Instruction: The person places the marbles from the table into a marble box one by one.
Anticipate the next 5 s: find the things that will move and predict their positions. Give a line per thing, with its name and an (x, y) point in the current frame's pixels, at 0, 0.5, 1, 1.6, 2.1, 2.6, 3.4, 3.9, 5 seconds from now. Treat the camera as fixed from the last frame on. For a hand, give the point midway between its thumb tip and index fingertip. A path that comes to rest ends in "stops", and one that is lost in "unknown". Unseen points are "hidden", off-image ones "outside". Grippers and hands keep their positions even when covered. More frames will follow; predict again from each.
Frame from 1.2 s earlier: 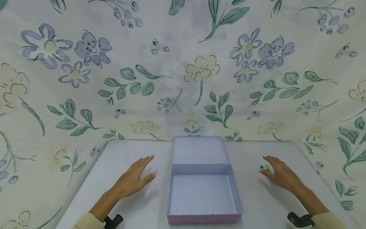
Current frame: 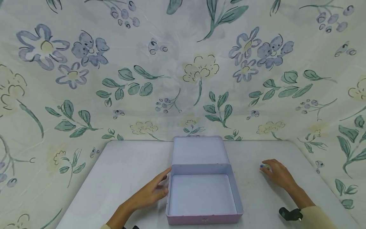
dark blue marble: (261, 166) (261, 166) (261, 166) (261, 166) (261, 165) (262, 162) (258, 157) (252, 153) (228, 158)
right hand: (251, 166) (251, 166) (250, 167) (250, 167) (251, 166) (252, 164) (248, 158) (242, 155) (218, 159)

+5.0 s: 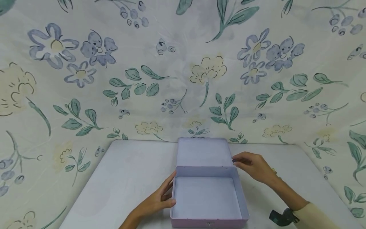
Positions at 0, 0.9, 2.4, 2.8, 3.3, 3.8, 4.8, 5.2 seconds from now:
dark blue marble: (234, 160) (209, 164) (188, 184) (187, 188) (188, 190) (190, 191) (193, 191) (194, 191)
right hand: (224, 161) (198, 164) (178, 184) (178, 188) (179, 191) (180, 192) (182, 192) (184, 188)

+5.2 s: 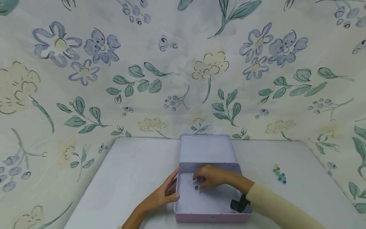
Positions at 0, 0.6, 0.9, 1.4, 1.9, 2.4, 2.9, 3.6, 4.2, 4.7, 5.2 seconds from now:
right hand: (187, 184) (200, 172) (221, 162) (251, 157) (264, 156) (266, 163) (264, 166) stops

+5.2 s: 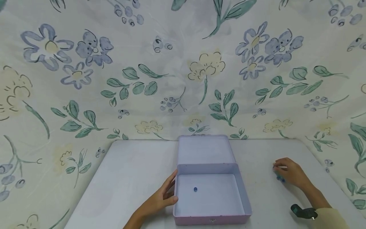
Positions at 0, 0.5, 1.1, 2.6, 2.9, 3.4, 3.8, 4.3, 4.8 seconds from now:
teal blue marble: (274, 165) (274, 161) (268, 157) (233, 155) (224, 156) (212, 158) (204, 161) (198, 165) (194, 171)
right hand: (263, 167) (265, 162) (258, 158) (224, 155) (215, 157) (203, 159) (195, 161) (189, 165) (185, 171)

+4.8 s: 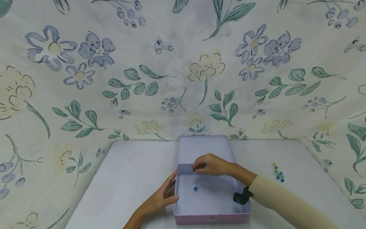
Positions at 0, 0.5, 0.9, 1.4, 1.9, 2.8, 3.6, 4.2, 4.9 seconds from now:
teal blue marble: (194, 170) (191, 174) (190, 177) (190, 180) (192, 182) (192, 183) (193, 179) (212, 185) (212, 185)
right hand: (185, 171) (182, 176) (181, 179) (181, 180) (182, 183) (183, 184) (184, 180) (198, 166) (258, 150)

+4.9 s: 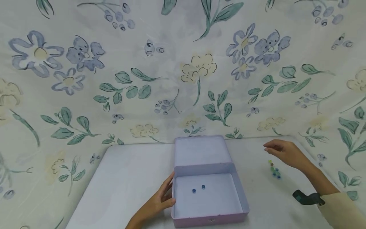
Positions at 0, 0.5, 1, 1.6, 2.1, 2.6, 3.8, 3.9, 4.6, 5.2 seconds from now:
yellow marble: (270, 162) (270, 162) (270, 162) (269, 161) (269, 159) (271, 157) (244, 155) (242, 155) (222, 164) (207, 168)
right hand: (253, 148) (260, 155) (259, 161) (258, 162) (259, 161) (259, 158) (235, 155) (232, 156) (213, 164) (198, 168)

